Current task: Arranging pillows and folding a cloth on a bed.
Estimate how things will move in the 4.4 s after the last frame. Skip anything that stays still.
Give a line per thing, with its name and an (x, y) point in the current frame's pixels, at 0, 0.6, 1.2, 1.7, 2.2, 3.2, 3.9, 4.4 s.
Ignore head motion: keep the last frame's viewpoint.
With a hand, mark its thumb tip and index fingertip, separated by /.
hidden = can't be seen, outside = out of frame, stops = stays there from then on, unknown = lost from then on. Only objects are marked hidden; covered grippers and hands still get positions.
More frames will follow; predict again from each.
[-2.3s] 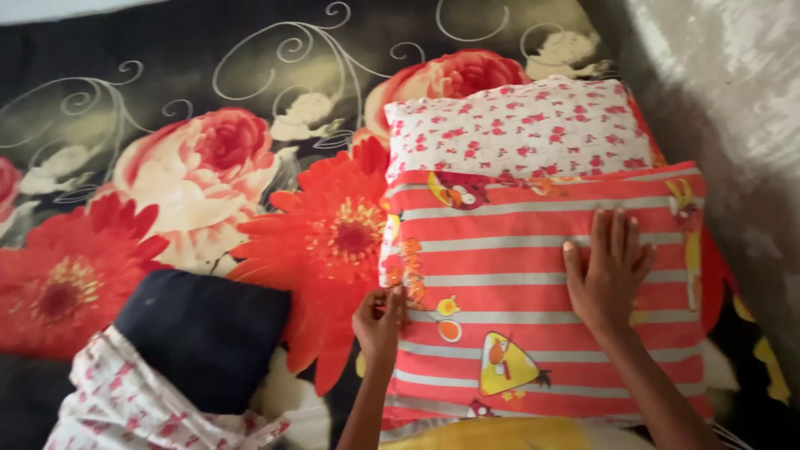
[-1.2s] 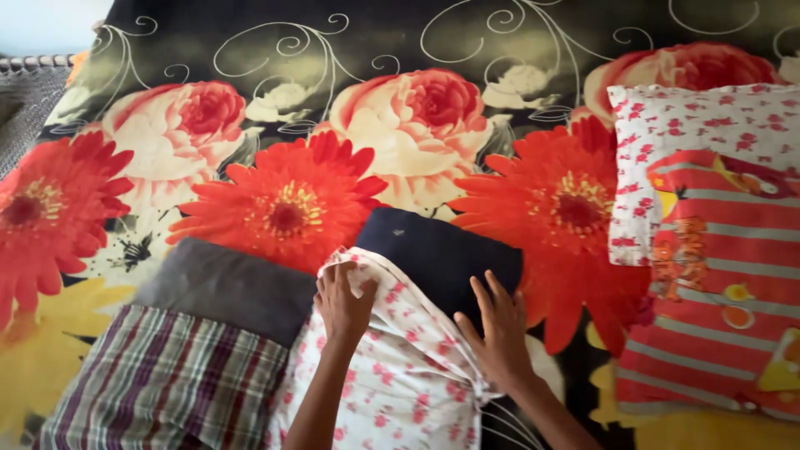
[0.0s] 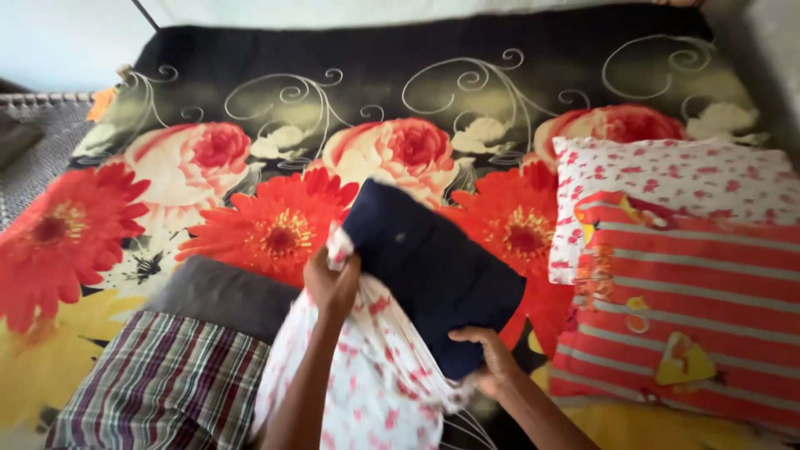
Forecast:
navy pillow in white floral pillowcase: (385, 325) (474, 285) (465, 292) (460, 304) (454, 290) (424, 269) (447, 275) (433, 277)
left hand: (349, 254)/(342, 252) (522, 302)/(538, 275) (461, 342)/(439, 286) (458, 341)/(448, 345) (440, 349)/(443, 326) (377, 316)/(371, 306) (334, 237)/(362, 225) (333, 280)/(353, 266)
right hand: (457, 335)/(459, 329) (415, 372)/(413, 363) (501, 322)/(502, 279) (509, 339)/(509, 319) (538, 297)/(518, 269) (517, 274)/(512, 254) (538, 237)/(517, 238) (512, 228)/(486, 217)

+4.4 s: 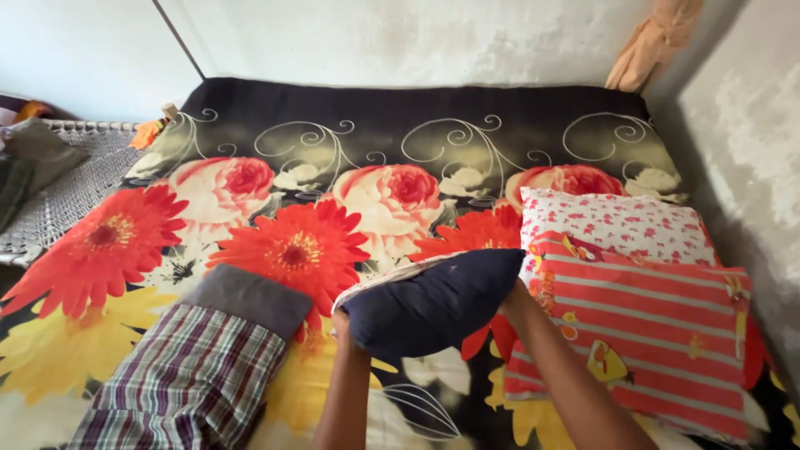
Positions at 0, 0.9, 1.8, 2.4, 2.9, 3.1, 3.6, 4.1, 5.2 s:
navy pillow in white floral pillowcase: (425, 297) (410, 289) (411, 288) (404, 270) (404, 252) (406, 242) (415, 231) (405, 314) (409, 336)
left hand: (344, 295)/(362, 285) (321, 250)/(322, 272) (321, 262)/(315, 270) (306, 227)/(302, 221) (296, 178)/(304, 171) (296, 172)/(304, 163) (311, 230)/(314, 229) (323, 389)/(325, 381) (332, 446)/(305, 428)
right hand: (481, 257)/(464, 248) (490, 231)/(487, 226) (484, 247)/(473, 248) (499, 218)/(501, 219) (503, 185)/(498, 176) (503, 174)/(499, 165) (508, 210)/(503, 196) (481, 347)/(480, 340) (504, 435)/(511, 422)

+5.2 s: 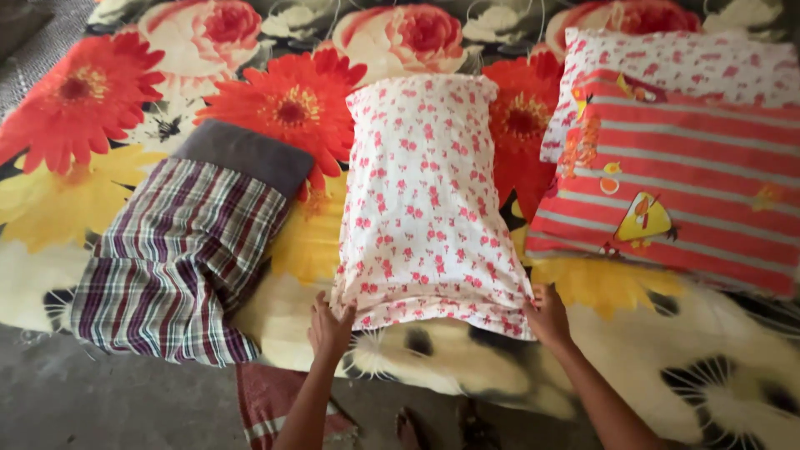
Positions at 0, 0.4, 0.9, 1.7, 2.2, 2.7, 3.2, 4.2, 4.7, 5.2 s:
navy pillow in white floral pillowcase: (428, 206) (426, 201) (431, 210) (432, 225) (438, 203) (436, 196) (438, 195) (433, 160) (435, 165) (430, 169)
left hand: (352, 307)/(325, 291) (344, 300)/(343, 313) (354, 310)/(348, 315) (350, 244)/(351, 243) (352, 223)/(347, 233) (376, 222)/(372, 236) (384, 260)/(376, 273) (339, 195)/(341, 180) (372, 194)/(360, 203) (357, 213)/(345, 227)
right hand: (523, 300)/(531, 288) (519, 307)/(524, 302) (519, 316)/(532, 308) (506, 235)/(505, 236) (512, 203)/(508, 210) (491, 226)/(505, 242) (503, 255)/(504, 240) (535, 178)/(523, 171) (508, 192)/(512, 198) (510, 191)/(517, 199)

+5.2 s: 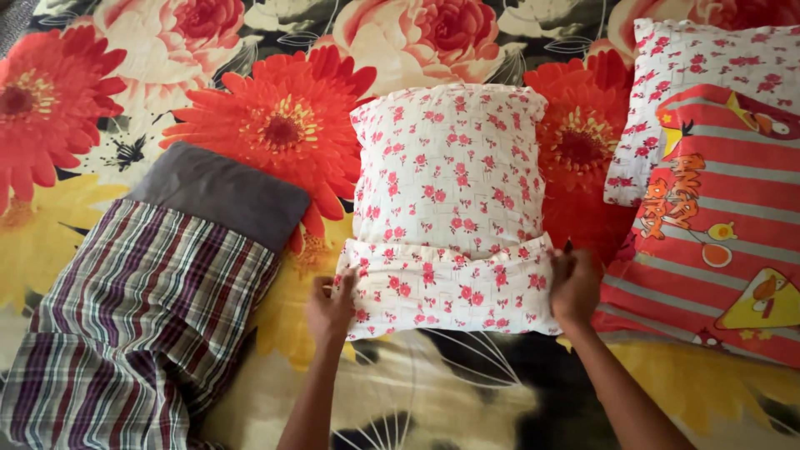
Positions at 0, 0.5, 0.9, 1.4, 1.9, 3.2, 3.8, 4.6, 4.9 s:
navy pillow in white floral pillowcase: (450, 212) (449, 210) (445, 209) (449, 209) (454, 194) (626, 294) outside outside outside
left hand: (351, 274)/(337, 286) (374, 269)/(323, 258) (406, 260)/(403, 244) (382, 258)/(332, 248) (380, 256)/(378, 283) (396, 277)/(400, 255) (552, 222)/(564, 248) (672, 180)/(595, 187) (697, 243)/(599, 216)
right hand: (559, 250)/(567, 261) (487, 259)/(491, 245) (483, 254)/(488, 249) (472, 261)/(469, 256) (440, 316)/(436, 267) outside unknown

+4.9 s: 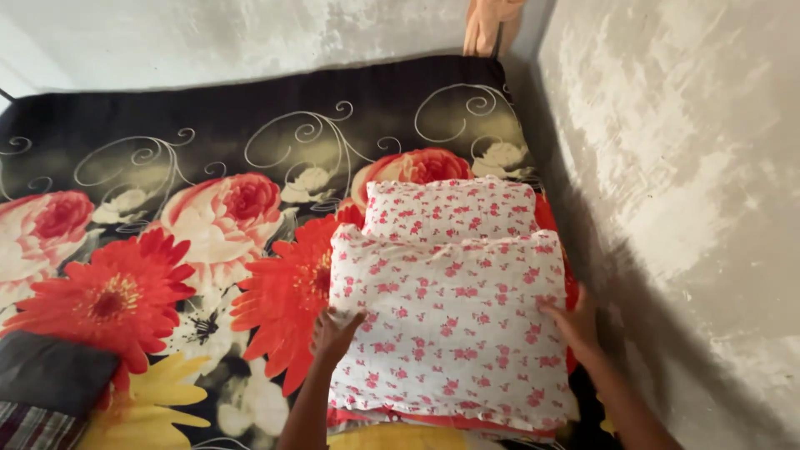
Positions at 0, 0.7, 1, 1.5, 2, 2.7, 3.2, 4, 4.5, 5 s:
navy pillow in white floral pillowcase: (448, 325) (333, 317) stops
grey pillow in plaid pillowcase: (44, 394) (44, 394) (44, 394) (44, 394) (44, 394) (44, 394) (44, 394) (43, 412) (59, 411) outside
left hand: (366, 317)/(331, 310) (414, 319)/(400, 282) (413, 343)/(385, 304) (258, 412)/(216, 398) outside outside outside outside outside outside
right hand: (538, 305)/(573, 283) (465, 312)/(483, 277) (468, 334)/(487, 297) (302, 407)/(313, 356) outside outside (19, 364)/(22, 339) (92, 356)/(109, 325) (85, 370)/(121, 359) outside

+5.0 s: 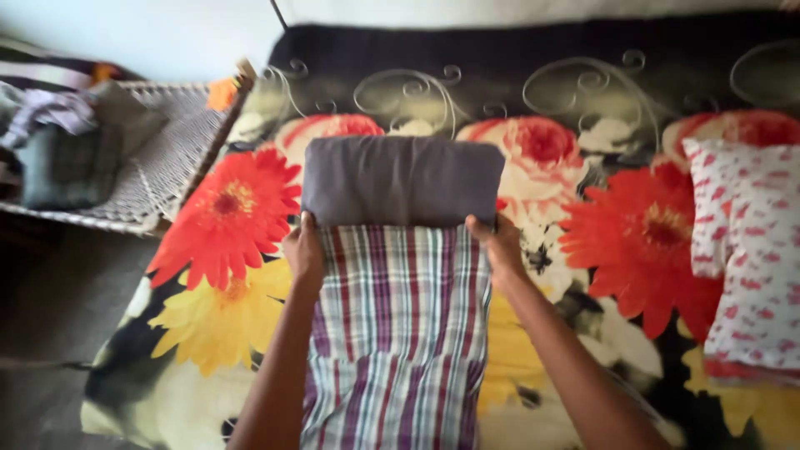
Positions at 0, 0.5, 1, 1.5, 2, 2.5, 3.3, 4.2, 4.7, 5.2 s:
grey pillow in plaid pillowcase: (400, 288) (430, 196) (428, 329) (426, 320) (435, 341) (440, 349) (445, 268) (452, 273) (468, 283) (451, 304)
left hand: (307, 214)/(317, 239) (304, 186)/(331, 192) (345, 352)/(357, 348) (344, 334)/(355, 343) (350, 376)/(349, 384) (350, 397)/(348, 396) (329, 278)/(338, 276) (344, 276)/(346, 278) (335, 292)/(331, 291) (333, 318)/(341, 309)
right hand: (470, 222)/(474, 216) (529, 166)/(536, 143) (506, 328)/(506, 300) (509, 321)/(504, 298) (518, 325)/(510, 321) (519, 344)/(507, 336) (528, 235)/(519, 239) (539, 216)/(528, 219) (592, 208)/(585, 214) (572, 225)/(570, 241)

